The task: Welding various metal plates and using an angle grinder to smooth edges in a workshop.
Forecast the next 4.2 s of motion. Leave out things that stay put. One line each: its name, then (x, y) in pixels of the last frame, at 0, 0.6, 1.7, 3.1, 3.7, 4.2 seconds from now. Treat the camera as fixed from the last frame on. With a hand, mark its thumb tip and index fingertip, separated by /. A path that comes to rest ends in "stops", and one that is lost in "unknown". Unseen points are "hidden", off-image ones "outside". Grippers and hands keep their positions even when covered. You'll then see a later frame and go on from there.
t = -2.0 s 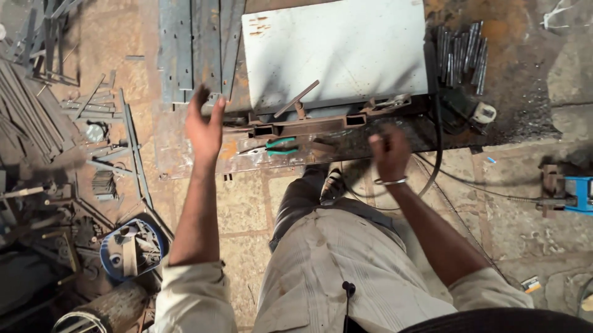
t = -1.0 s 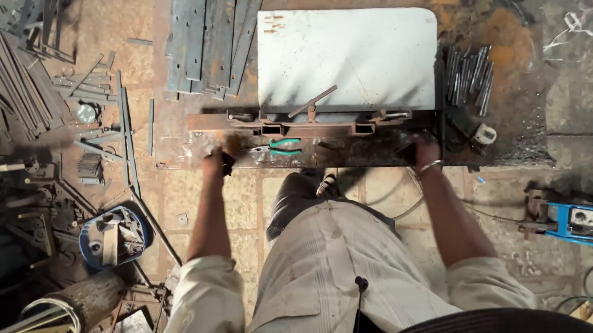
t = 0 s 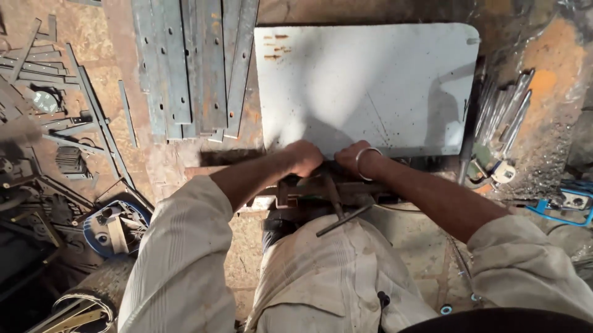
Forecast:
flat steel bar with two welded pins: (332, 166) (373, 40) (369, 20) (345, 91) outside hidden
left hand: (304, 169)/(306, 167) (353, 56)/(352, 56) (286, 101)/(261, 95) (227, 51)/(223, 59) (306, 81)/(297, 53) (307, 73)/(305, 32)
right hand: (350, 166)/(346, 159) (405, 73)/(410, 60) (414, 113)/(436, 89) (420, 87)/(427, 87) outside unknown

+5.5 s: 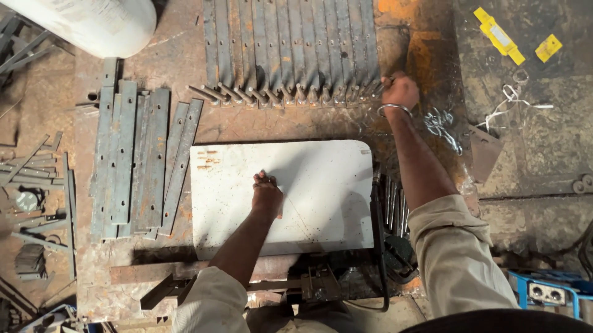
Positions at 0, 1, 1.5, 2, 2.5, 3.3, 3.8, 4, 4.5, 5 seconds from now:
flat steel bar with two welded pins: (369, 44) (367, 36) (374, 33) (371, 30) (368, 31) (324, 64) stops
left hand: (276, 218)/(270, 176) (279, 217)/(271, 174) (277, 214)/(269, 172) (277, 213)/(270, 171) (278, 212)/(271, 170) (261, 208)/(252, 173) (149, 259)/(134, 230) (121, 266)/(110, 249) (169, 236)/(157, 224) (172, 231)/(150, 213)
right hand: (382, 75)/(392, 80) (399, 64)/(407, 74) (387, 70)/(397, 72) (376, 70)/(385, 71) (373, 70)/(383, 71) (409, 219)/(404, 210) (377, 287)/(377, 270) (354, 317)/(357, 295) outside outside

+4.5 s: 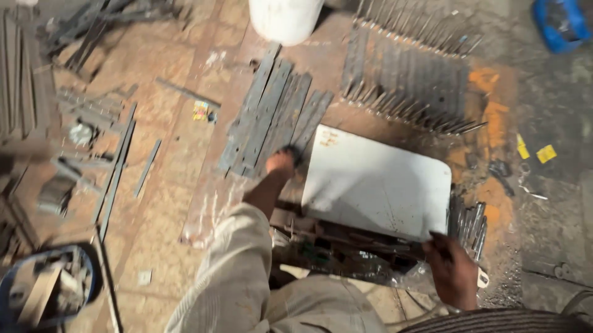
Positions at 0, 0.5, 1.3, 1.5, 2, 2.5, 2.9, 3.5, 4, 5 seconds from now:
flat steel bar with holes: (308, 131) (302, 135) (302, 130) (306, 135) (298, 143) (304, 140) (301, 142) (309, 152) (371, 217) (358, 257)
left hand: (292, 169)/(287, 157) (287, 171)/(280, 151) (297, 161)/(289, 155) (294, 163)/(287, 154) (293, 172)/(285, 160) (301, 177)/(291, 170) (304, 172)/(289, 171) (293, 179)/(286, 172) (349, 260)/(342, 251) (310, 231)/(296, 232)
right hand: (428, 245)/(434, 234) (396, 257)/(406, 248) (380, 241)/(389, 237) (378, 235)/(388, 231) (380, 236)/(390, 231) (386, 220)/(394, 214) (386, 229)/(395, 220) (414, 236)/(418, 221) (473, 205)/(451, 207) (436, 264)/(432, 264)

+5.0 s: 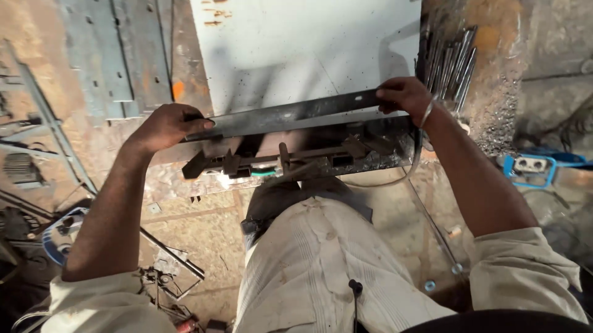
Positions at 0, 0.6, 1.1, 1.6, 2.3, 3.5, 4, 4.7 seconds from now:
flat steel bar with holes: (292, 114) (299, 134) (298, 143) (301, 141) (315, 111) hidden hidden hidden
hinged steel clamp jig with T-handle screw: (287, 157) (287, 157) (287, 157) (287, 157) (292, 143) hidden (310, 93) (320, 101)
left hand: (211, 124)/(200, 127) (224, 135)/(222, 136) (221, 145)/(223, 138) (223, 146)/(228, 141) (230, 121)/(233, 109) (276, 65)/(277, 64) (294, 69)/(301, 64) (305, 70)/(300, 71)
right hand: (381, 89)/(378, 87) (375, 127)/(381, 123) (375, 134)/(381, 131) (382, 130)/(385, 127) (404, 102)/(403, 93) unknown

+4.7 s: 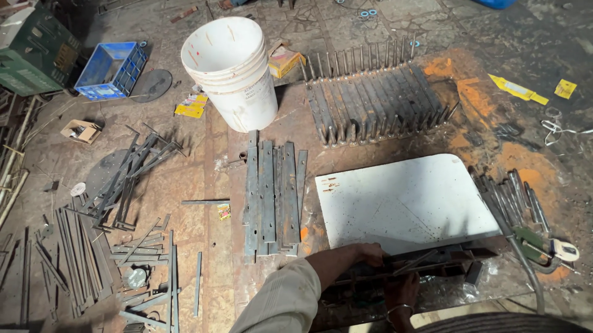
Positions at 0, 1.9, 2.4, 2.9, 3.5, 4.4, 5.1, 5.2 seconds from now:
flat steel bar with holes: hidden hidden hidden hidden (421, 306) (427, 311) (434, 313) (435, 317)
hinged steel clamp jig with T-handle screw: (403, 270) hidden (404, 260) (412, 286) (423, 321) (425, 327) (437, 316) (437, 316)
left hand: (391, 265)/(387, 266) (371, 263)/(378, 259) (379, 258)/(385, 257) (372, 239)/(375, 234) (402, 307)/(411, 305) (408, 323)/(412, 319) (407, 319)/(414, 320) (406, 318)/(415, 319)

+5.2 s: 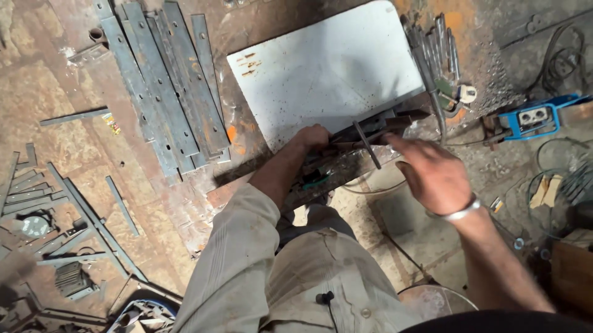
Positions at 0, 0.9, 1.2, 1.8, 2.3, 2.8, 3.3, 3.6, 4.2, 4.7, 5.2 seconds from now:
flat steel bar with holes: (348, 134) hidden hidden hidden hidden hidden hidden hidden (282, 147) stops
hinged steel clamp jig with T-handle screw: (357, 145) (330, 146) (321, 144) (298, 165) (318, 159) (341, 161) (336, 162) stops
short steel rod: hidden hidden hidden hidden hidden hidden hidden hidden hidden (425, 35) (339, 197)
short steel rod: hidden hidden hidden hidden hidden hidden hidden hidden hidden (429, 36) (386, 135)
left hand: (325, 145)/(333, 141) (324, 138)/(321, 128) (302, 114)/(302, 93) (195, 190)/(198, 178) (193, 167)/(198, 157) (234, 121)/(216, 123) (247, 143)/(237, 138) (239, 149)/(233, 139) (306, 202)/(287, 192) (354, 182)/(339, 170) (338, 194)/(343, 192)
right hand: (404, 164)/(389, 137) (364, 142)/(344, 133) (334, 143)/(355, 125) (322, 166)/(303, 160) (352, 128)/(349, 118) (408, 117)/(406, 113) (401, 181)/(407, 176) (415, 153)/(430, 145) (419, 55)/(427, 45) (425, 61)/(424, 60) (379, 144)/(371, 137)

